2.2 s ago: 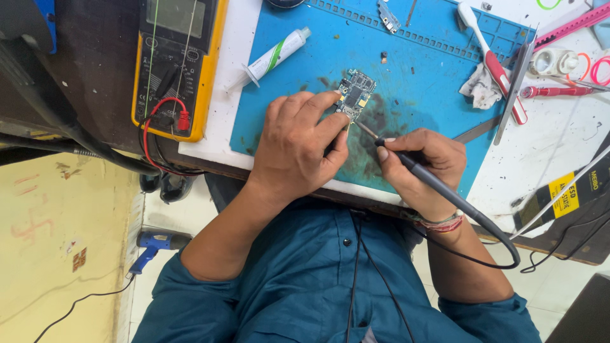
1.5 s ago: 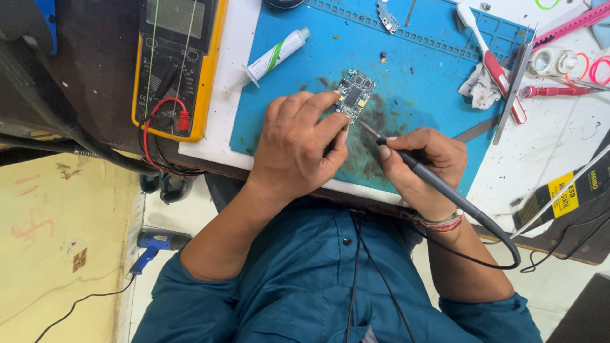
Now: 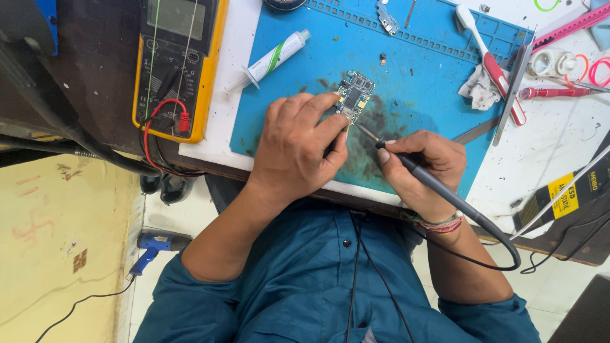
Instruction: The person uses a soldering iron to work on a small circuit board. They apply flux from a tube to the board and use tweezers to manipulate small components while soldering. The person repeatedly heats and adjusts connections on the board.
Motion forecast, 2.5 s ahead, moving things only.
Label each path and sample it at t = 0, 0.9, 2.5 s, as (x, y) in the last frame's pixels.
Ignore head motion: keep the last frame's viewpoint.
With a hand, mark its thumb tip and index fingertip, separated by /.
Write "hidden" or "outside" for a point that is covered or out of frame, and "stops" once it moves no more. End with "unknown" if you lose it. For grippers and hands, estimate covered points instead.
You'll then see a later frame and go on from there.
left hand: (342, 135)/(342, 119) (342, 136)/(341, 119) (311, 229)/(330, 178)

